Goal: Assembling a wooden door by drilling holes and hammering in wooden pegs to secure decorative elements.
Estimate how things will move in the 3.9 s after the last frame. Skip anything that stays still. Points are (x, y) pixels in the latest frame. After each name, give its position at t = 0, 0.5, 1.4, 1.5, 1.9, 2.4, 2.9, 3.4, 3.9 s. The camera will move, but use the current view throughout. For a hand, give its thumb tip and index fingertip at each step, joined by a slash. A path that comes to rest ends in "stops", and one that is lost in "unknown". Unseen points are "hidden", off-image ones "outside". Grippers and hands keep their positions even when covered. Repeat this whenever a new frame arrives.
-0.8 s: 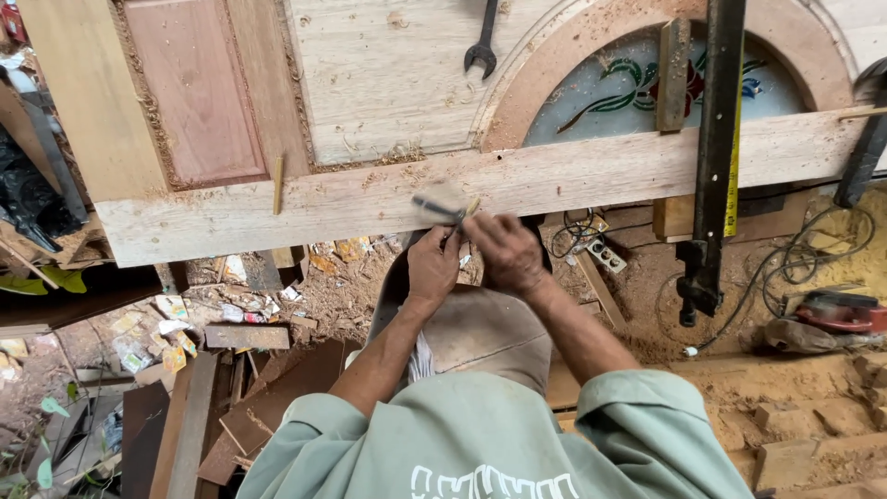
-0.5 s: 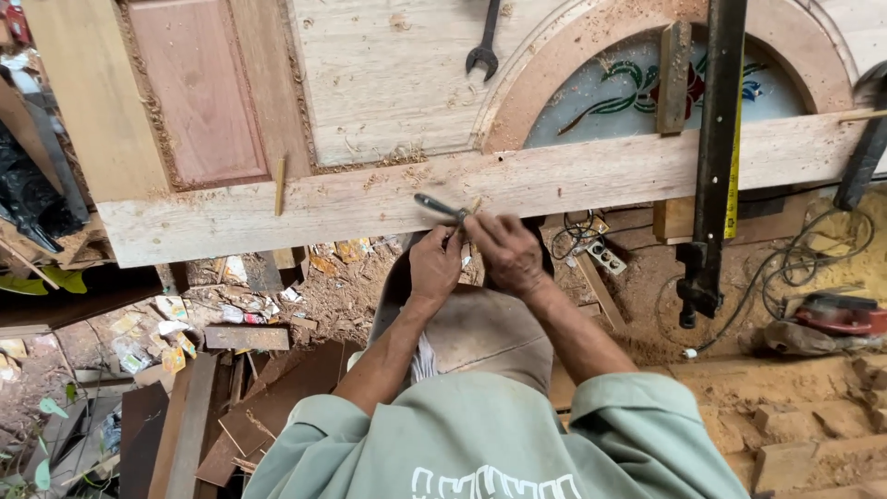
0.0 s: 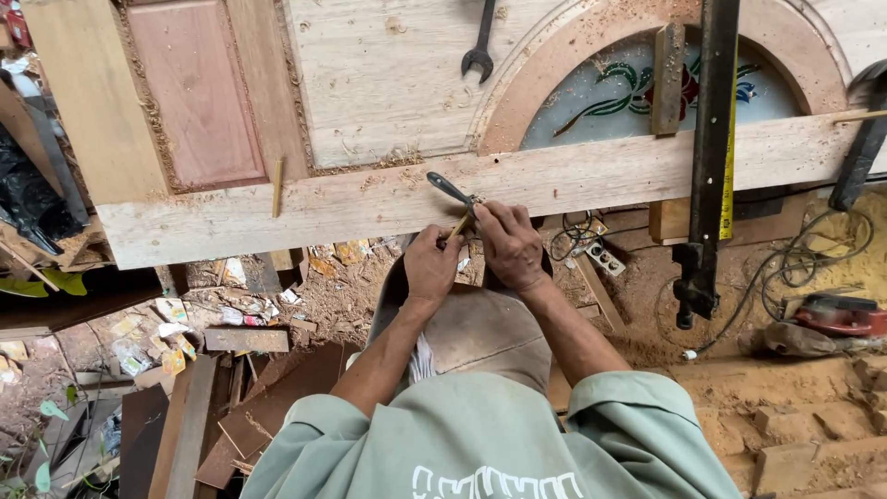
small dark-handled knife: (455, 193) (487, 165) (407, 177) stops
wooden peg: (459, 226) (461, 219) (451, 209) (464, 201) (501, 154) (498, 153) (503, 158) (492, 155) (480, 151)
black claw hammer: (863, 147) (863, 147) (863, 147) (863, 147) (884, 115) outside (629, 223) (550, 191) (617, 189)
left hand: (463, 234)/(454, 235) (460, 235)/(450, 238) (450, 207)/(434, 180) (474, 192)/(459, 165) (501, 145)/(495, 132) (501, 149)/(497, 137) (514, 160)/(511, 148) (511, 162)/(506, 157) (489, 158)/(487, 159)
right hand: (480, 224)/(474, 209) (507, 200)/(501, 184) (651, 150)/(657, 134) (779, 135)/(818, 140) (844, 178)/(870, 166) outside (628, 277)/(635, 252) (559, 249)/(567, 210) (614, 268)/(643, 226)

